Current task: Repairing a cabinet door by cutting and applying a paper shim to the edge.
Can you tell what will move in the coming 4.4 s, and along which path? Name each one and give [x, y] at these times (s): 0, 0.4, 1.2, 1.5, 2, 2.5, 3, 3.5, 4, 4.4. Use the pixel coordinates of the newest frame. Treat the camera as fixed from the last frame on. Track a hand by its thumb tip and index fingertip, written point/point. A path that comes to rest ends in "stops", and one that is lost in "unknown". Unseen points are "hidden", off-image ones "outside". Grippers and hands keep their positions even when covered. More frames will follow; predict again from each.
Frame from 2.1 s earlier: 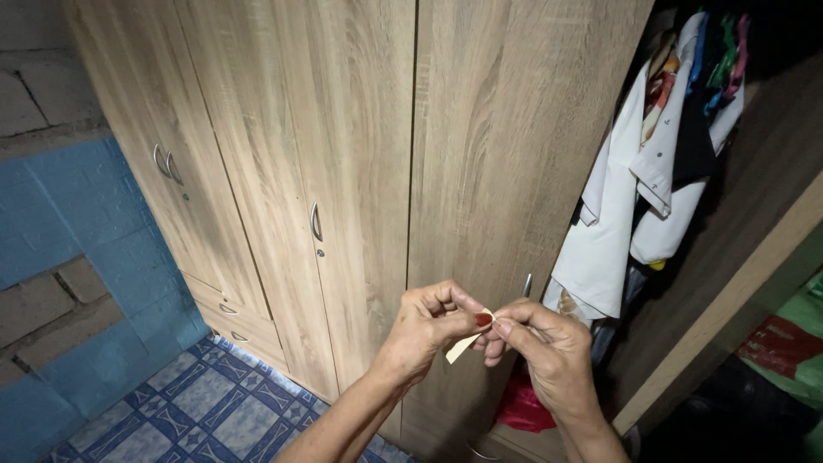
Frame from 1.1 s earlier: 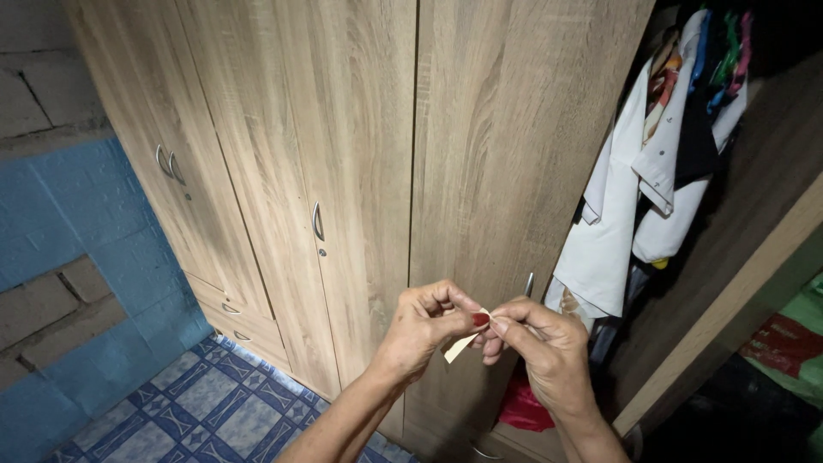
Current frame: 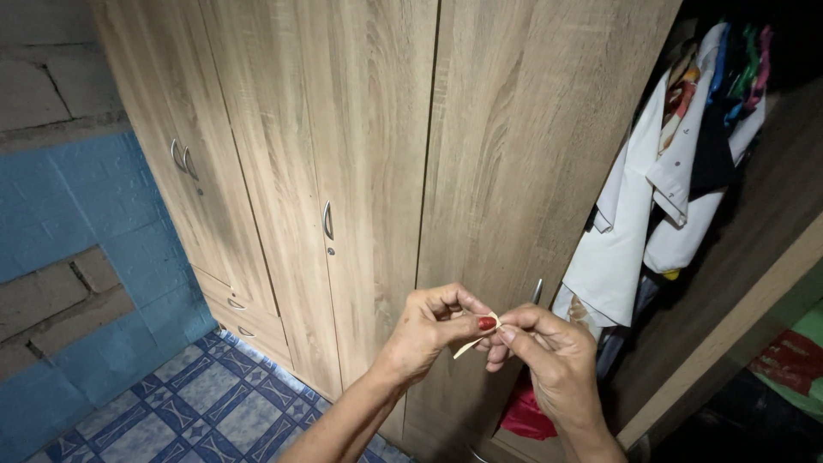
small beige paper strip: [473, 342] [473, 341] [470, 342] [472, 341] [474, 342] [473, 341] [470, 342] [470, 344] [458, 336] [431, 321]
left hand: [484, 320]/[485, 315] [485, 319]/[484, 316] [480, 317]/[482, 314] [479, 316]/[483, 313] [485, 318]/[486, 314] [483, 316]/[485, 313] [482, 316]/[483, 314] [482, 321]/[482, 317] [469, 312]/[470, 310] [438, 298]/[438, 295]
right hand: [509, 328]/[498, 322] [508, 326]/[497, 323] [507, 325]/[496, 322] [507, 323]/[497, 320] [510, 323]/[498, 324] [508, 324]/[498, 320] [507, 322]/[496, 322] [506, 326]/[495, 325] [491, 317]/[481, 316] [460, 300]/[450, 302]

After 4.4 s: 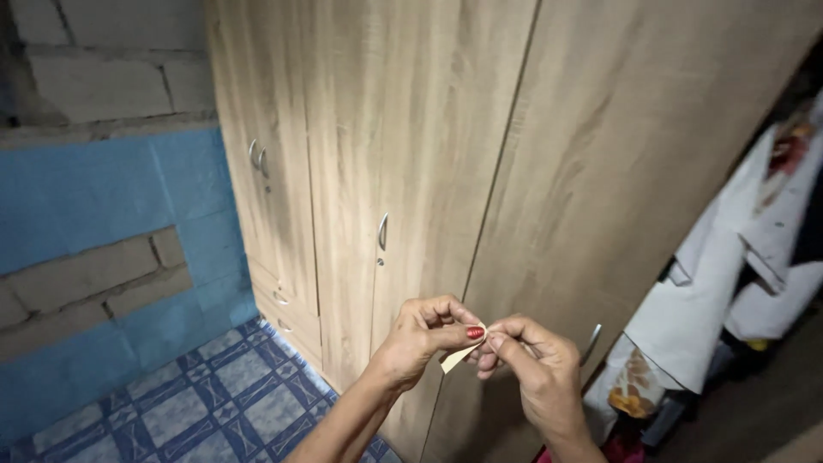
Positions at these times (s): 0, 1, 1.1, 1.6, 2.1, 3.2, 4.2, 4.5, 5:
small beige paper strip: [462, 352] [355, 254] [353, 253] [353, 258] [339, 260] [340, 264] [353, 261] [362, 261] [373, 262]
left hand: [474, 330]/[474, 327] [343, 257]/[343, 252] [341, 254]/[341, 249] [336, 254]/[343, 253] [328, 261]/[334, 258] [328, 263]/[337, 263] [339, 255]/[348, 257] [339, 253]/[348, 253] [368, 265]/[375, 265]
right hand: [496, 337]/[485, 336] [361, 265]/[365, 260] [359, 263]/[362, 257] [367, 266]/[362, 264] [348, 268]/[349, 263] [348, 272]/[349, 269] [364, 262]/[361, 266] [382, 270]/[379, 273] [363, 269]/[376, 257]

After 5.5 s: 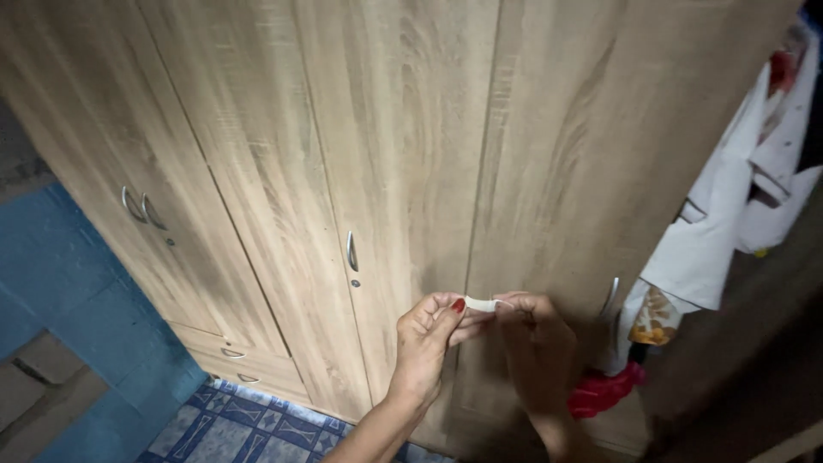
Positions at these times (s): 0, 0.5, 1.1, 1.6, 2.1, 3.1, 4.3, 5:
small beige paper strip: [480, 305] [606, 338] [749, 398] [820, 398] outside outside outside hidden
left hand: [456, 305]/[466, 301] [578, 337]/[590, 333] [706, 391]/[723, 389] [754, 414]/[767, 392] outside unknown
right hand: [506, 308]/[504, 303] [636, 350]/[654, 325] [789, 424]/[800, 405] outside/[812, 421] outside unknown

